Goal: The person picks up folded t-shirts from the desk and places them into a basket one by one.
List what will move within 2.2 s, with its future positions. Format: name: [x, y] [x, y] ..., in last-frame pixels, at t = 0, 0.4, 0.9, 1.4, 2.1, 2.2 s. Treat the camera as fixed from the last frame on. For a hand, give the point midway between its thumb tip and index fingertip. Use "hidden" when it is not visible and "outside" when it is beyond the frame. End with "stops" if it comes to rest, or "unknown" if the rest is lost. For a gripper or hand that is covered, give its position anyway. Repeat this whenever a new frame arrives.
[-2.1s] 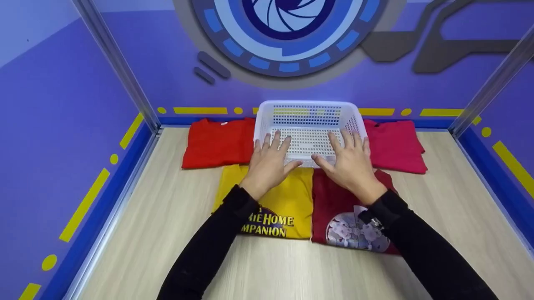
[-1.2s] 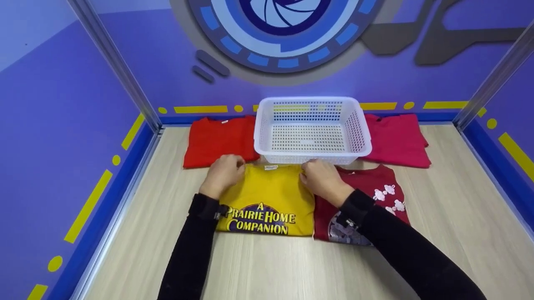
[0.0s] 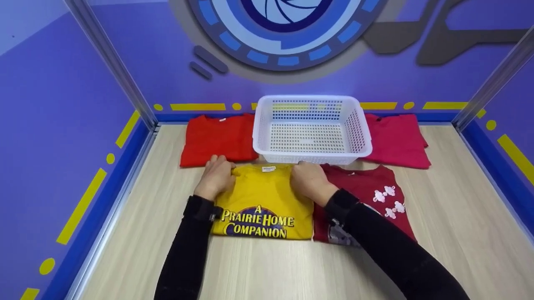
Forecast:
yellow printed t-shirt: [264, 200] [261, 200] [259, 196] [273, 166] [321, 141] [325, 142]
left hand: [238, 176] [236, 175] [227, 172] [229, 153] [273, 123] [275, 122]
right hand: [298, 179] [293, 177] [298, 175] [320, 152] [378, 120] [379, 118]

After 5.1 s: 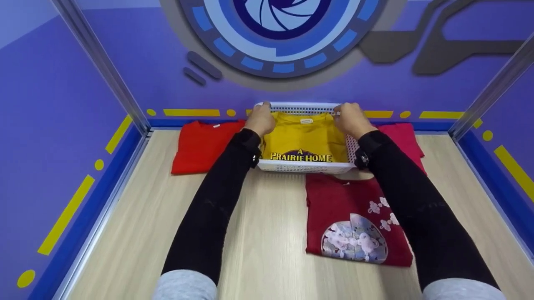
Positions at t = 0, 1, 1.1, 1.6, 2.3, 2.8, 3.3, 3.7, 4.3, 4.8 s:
maroon floral t-shirt: [355, 218] [355, 218] [355, 218] [355, 218] [339, 217] [315, 216] [314, 215] [314, 216] [314, 214] [316, 193]
left hand: [274, 116] [292, 157] [295, 155] [327, 199] [311, 207] [289, 204] [276, 186] [280, 188] [282, 185] [282, 171]
right hand: [337, 119] [329, 160] [330, 154] [362, 195] [357, 202] [334, 199] [344, 184] [338, 186] [341, 186] [352, 171]

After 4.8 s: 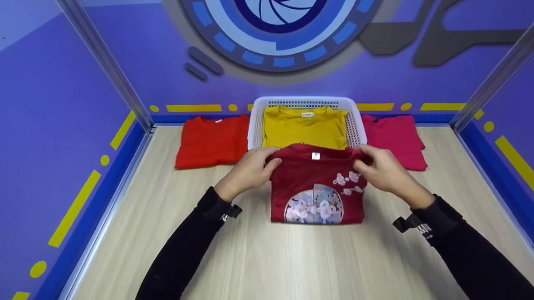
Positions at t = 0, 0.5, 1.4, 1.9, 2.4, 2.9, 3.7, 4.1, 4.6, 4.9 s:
maroon floral t-shirt: [317, 184] [313, 149] [308, 139] [307, 138] [306, 134] stops
left hand: [284, 163] [276, 135] [276, 120] [277, 126] [276, 127] [281, 121] [291, 132] [299, 157] [297, 151] [299, 151]
right hand: [353, 162] [352, 133] [336, 117] [335, 122] [333, 121] [337, 118] [332, 132] [327, 157] [324, 149] [324, 157]

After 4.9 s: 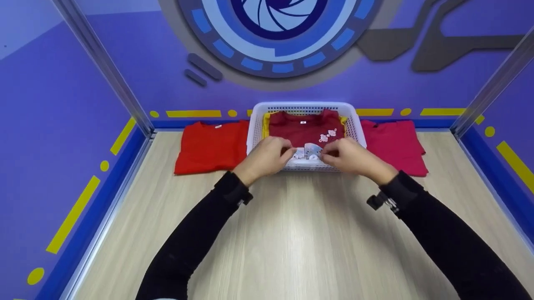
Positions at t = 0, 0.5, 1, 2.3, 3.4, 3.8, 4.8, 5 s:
pink t-shirt: [394, 146] [394, 146] [388, 149] [390, 182] [349, 209] [310, 210] [310, 210] [310, 215]
left hand: [298, 157] [303, 184] [316, 193] [317, 198] [317, 198] [309, 197] [282, 190] [280, 192]
right hand: [323, 163] [347, 191] [385, 154] [390, 185] [349, 213] [314, 212] [338, 191] [340, 192]

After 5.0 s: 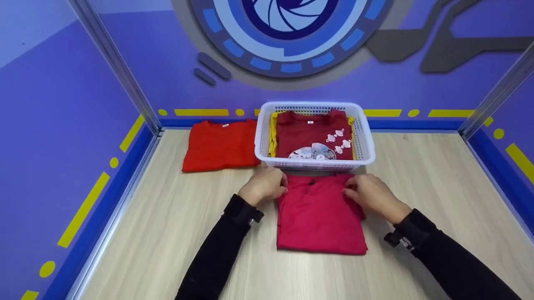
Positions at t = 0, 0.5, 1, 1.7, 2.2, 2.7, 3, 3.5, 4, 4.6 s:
pink t-shirt: [320, 213] [321, 214] [320, 213] [321, 195] [322, 164] [317, 144] [315, 142] [315, 143] [314, 138] [315, 135]
left hand: [287, 191] [288, 190] [289, 190] [291, 175] [285, 150] [285, 120] [285, 114] [286, 121] [286, 124] [288, 115]
right hand: [348, 192] [345, 185] [346, 187] [359, 172] [365, 152] [357, 119] [351, 114] [345, 122] [345, 122] [348, 116]

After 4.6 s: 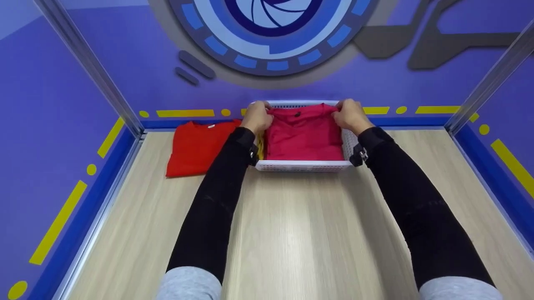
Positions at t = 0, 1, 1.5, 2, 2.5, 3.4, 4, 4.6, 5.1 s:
bright red t-shirt: [200, 148] [200, 148] [200, 148] [200, 148] [209, 153] [210, 170] [210, 191] [211, 200] [211, 201]
left hand: [275, 115] [294, 161] [280, 156] [238, 135] [229, 151] [229, 172] [230, 192] [224, 198] [196, 189]
right hand: [337, 114] [323, 158] [331, 151] [338, 183] [337, 194] [334, 195] [317, 202] [275, 201] [235, 193]

